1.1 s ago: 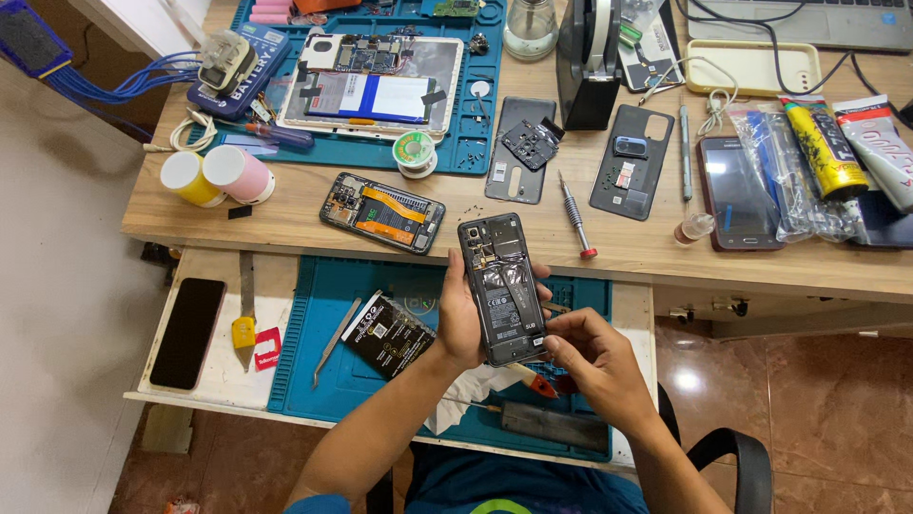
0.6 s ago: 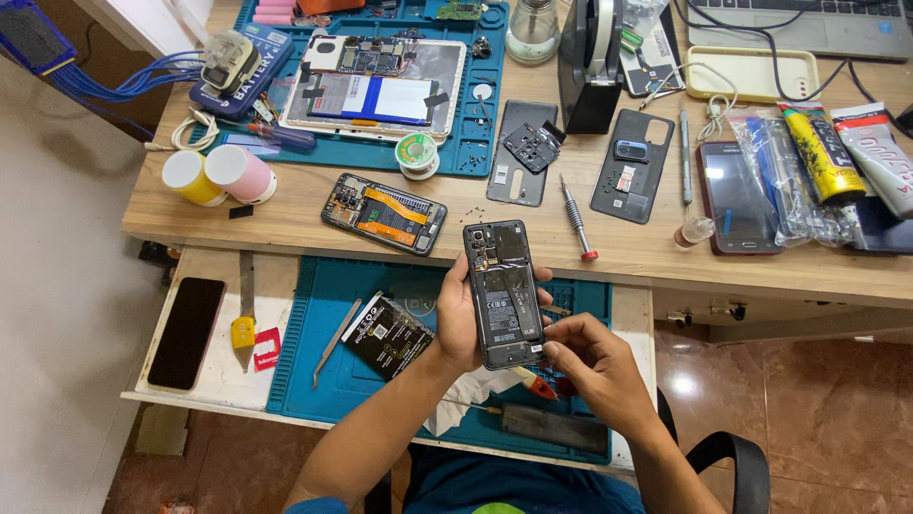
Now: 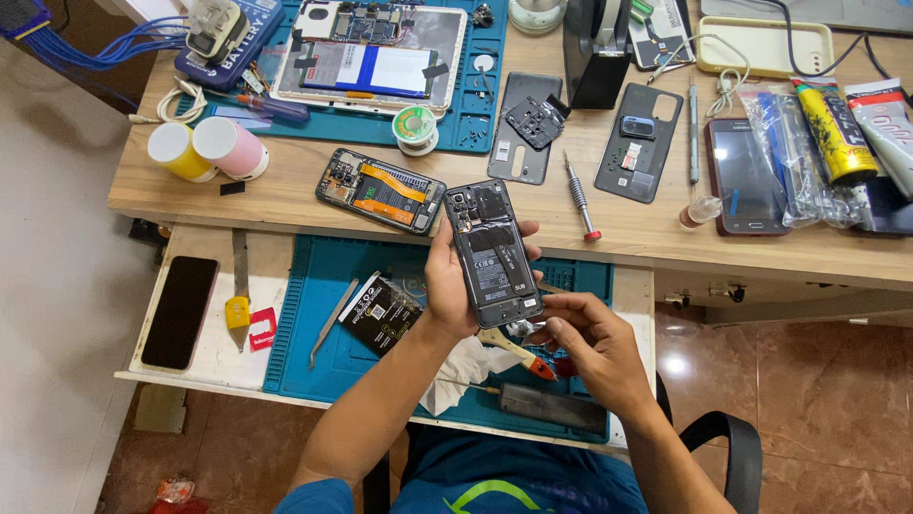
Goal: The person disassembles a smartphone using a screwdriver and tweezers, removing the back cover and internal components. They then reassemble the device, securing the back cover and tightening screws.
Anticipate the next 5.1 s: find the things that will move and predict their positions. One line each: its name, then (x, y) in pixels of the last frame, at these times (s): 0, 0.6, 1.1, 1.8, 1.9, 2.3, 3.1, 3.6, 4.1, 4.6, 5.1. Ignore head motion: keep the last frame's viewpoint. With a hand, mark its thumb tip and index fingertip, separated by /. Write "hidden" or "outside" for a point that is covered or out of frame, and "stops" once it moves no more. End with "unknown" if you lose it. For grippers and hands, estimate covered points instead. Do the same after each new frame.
black smartphone with exposed back: (492, 253) (496, 240) (507, 232) (554, 255) (559, 254) (561, 255) (523, 262) (496, 247) (516, 221) (513, 225) (514, 231)
left hand: (448, 218)/(512, 211) (452, 213)/(500, 200) (503, 229)/(482, 201) (538, 271)/(513, 200) (531, 261)/(510, 202) (532, 270)/(531, 240) (499, 257)/(452, 184) (500, 229)/(474, 202) (544, 210)/(501, 165) (544, 214)/(497, 165) (549, 227)/(501, 168)
right hand: (547, 323)/(539, 300) (531, 299)/(530, 275) (516, 310)/(529, 277) (589, 273)/(597, 252) (592, 277)/(600, 254) (595, 290)/(616, 260) (570, 307)/(568, 287) (562, 293)/(538, 280) (559, 270)/(548, 267) stops

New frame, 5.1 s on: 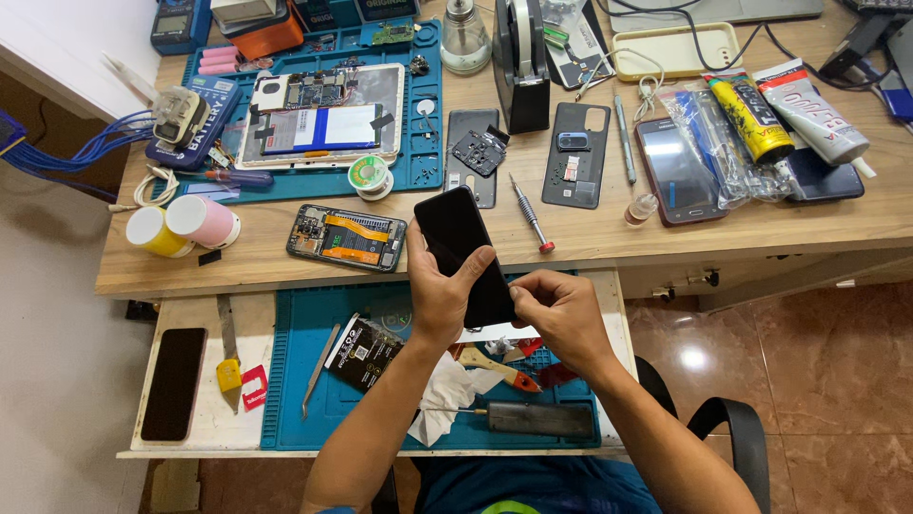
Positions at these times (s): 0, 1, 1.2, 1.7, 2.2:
black smartphone with exposed back: (464, 258) (509, 296) (512, 300) (510, 304) (502, 308)
left hand: (491, 250)/(441, 204) (529, 283)/(503, 231) (530, 287)/(506, 234) (539, 302)/(502, 236) (540, 329)/(492, 240)
right hand: (511, 290)/(502, 291) (547, 251)/(539, 241) (548, 253)/(541, 227) (549, 254)/(537, 234) (545, 268)/(532, 256)

